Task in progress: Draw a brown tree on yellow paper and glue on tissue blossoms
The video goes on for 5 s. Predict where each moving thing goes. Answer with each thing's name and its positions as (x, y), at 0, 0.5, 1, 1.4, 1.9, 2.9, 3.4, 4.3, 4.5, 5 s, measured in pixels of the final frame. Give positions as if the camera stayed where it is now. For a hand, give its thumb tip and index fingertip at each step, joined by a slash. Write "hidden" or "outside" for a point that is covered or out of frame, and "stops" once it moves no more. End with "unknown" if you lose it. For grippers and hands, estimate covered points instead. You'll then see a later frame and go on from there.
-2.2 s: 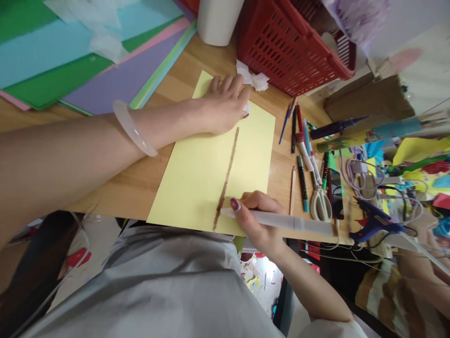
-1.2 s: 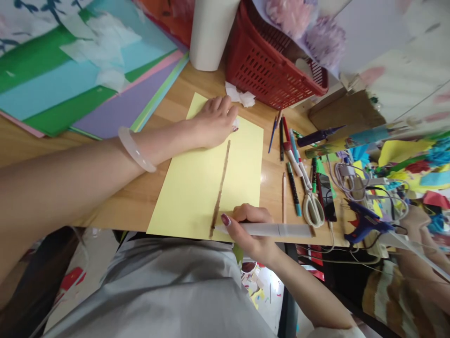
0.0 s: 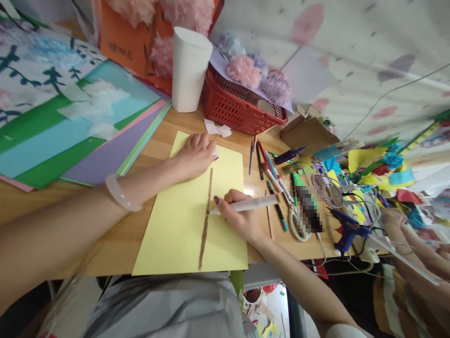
white marker with brown ink: (245, 205) (243, 207) (245, 204) (243, 187) (242, 172) (239, 145) (241, 154) (237, 134) stops
white marker cap: (215, 153) (216, 154) (216, 154) (215, 154) (213, 150) (204, 137) stops
left hand: (211, 153)/(209, 149) (213, 155)/(212, 148) (214, 154)/(214, 145) (213, 155)/(210, 149) (211, 151)/(208, 148) (202, 137)/(197, 136) stops
right hand: (216, 203)/(228, 216) (214, 200)/(228, 212) (216, 196)/(228, 208) (217, 183)/(228, 194) (219, 169)/(228, 181) (220, 141)/(228, 152) (221, 149)/(229, 160) (221, 128)/(227, 139) stops

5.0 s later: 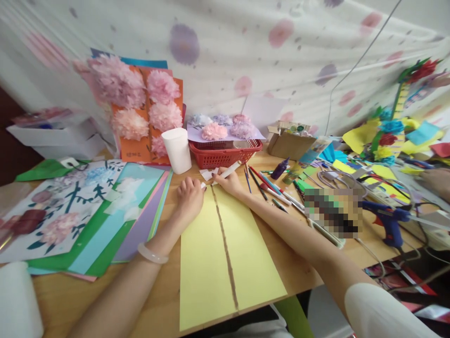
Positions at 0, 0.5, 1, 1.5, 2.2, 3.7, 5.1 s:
white marker with brown ink: (226, 173) (227, 174) (229, 172) (230, 177) (230, 175) (237, 184) (255, 183)
white marker cap: (203, 186) (202, 185) (202, 185) (202, 185) (202, 186) (199, 185) (219, 190)
left hand: (201, 187)/(196, 187) (201, 188)/(196, 187) (201, 188)/(195, 187) (201, 188)/(195, 187) (201, 188)/(196, 187) (198, 188)/(193, 188) (221, 192)/(222, 190)
right hand: (213, 174)/(220, 180) (215, 176)/(220, 181) (215, 175)/(220, 179) (216, 181)/(223, 185) (215, 174)/(219, 182) (221, 181)/(225, 192) (235, 178)/(242, 185)

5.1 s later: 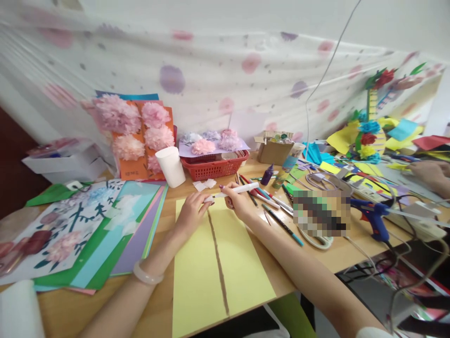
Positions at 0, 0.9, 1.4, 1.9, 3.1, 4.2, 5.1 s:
white marker with brown ink: (240, 190) (218, 181) (235, 196) (264, 160) (225, 189) (224, 195) (224, 193)
white marker cap: hidden hidden (215, 203) hidden (187, 203) (185, 208) (183, 204)
left hand: (211, 201)/(212, 199) (216, 199)/(214, 209) (216, 200)/(206, 217) unknown
right hand: (221, 187)/(228, 193) (225, 188)/(224, 174) (219, 195)/(217, 193) (248, 154)/(248, 155) (213, 188)/(218, 193) (211, 194)/(216, 196) (212, 193)/(218, 197)

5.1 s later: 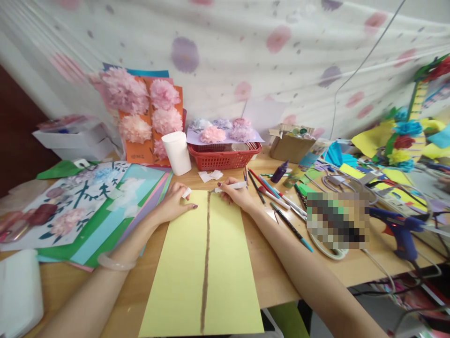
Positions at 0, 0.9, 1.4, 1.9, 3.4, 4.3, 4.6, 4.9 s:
white marker cap: (186, 193) (151, 185) outside hidden (193, 201) stops
left hand: (196, 206)/(186, 200) (174, 191)/(189, 191) outside unknown

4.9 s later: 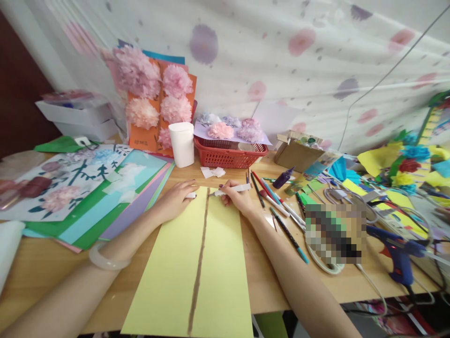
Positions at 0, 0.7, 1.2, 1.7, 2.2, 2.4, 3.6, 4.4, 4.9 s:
white marker with brown ink: (231, 190) (231, 190) (232, 191) (232, 192) (232, 193) (230, 193) (230, 197) (228, 214) (230, 235)
right hand: (219, 186)/(225, 192) (219, 188)/(224, 193) (219, 190)/(224, 195) (219, 190)/(224, 195) (211, 190)/(219, 198) (210, 193)/(219, 199) (210, 202)/(218, 207) (207, 218)/(217, 224) (206, 235)/(215, 246)

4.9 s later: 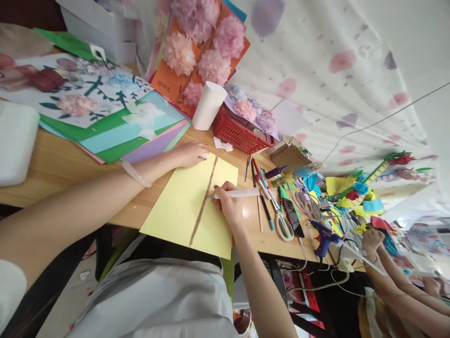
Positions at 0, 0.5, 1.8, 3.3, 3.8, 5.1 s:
white marker with brown ink: (236, 193) (233, 208) (251, 224) (252, 204) (245, 194) (310, 98)
white marker cap: (204, 157) (204, 157) (201, 156) (225, 183) (220, 181) hidden
right hand: (215, 189)/(221, 198) (211, 201)/(218, 211) (229, 211)/(231, 222) (244, 187)/(241, 196) (241, 178)/(238, 194) (323, 81)/(315, 85)

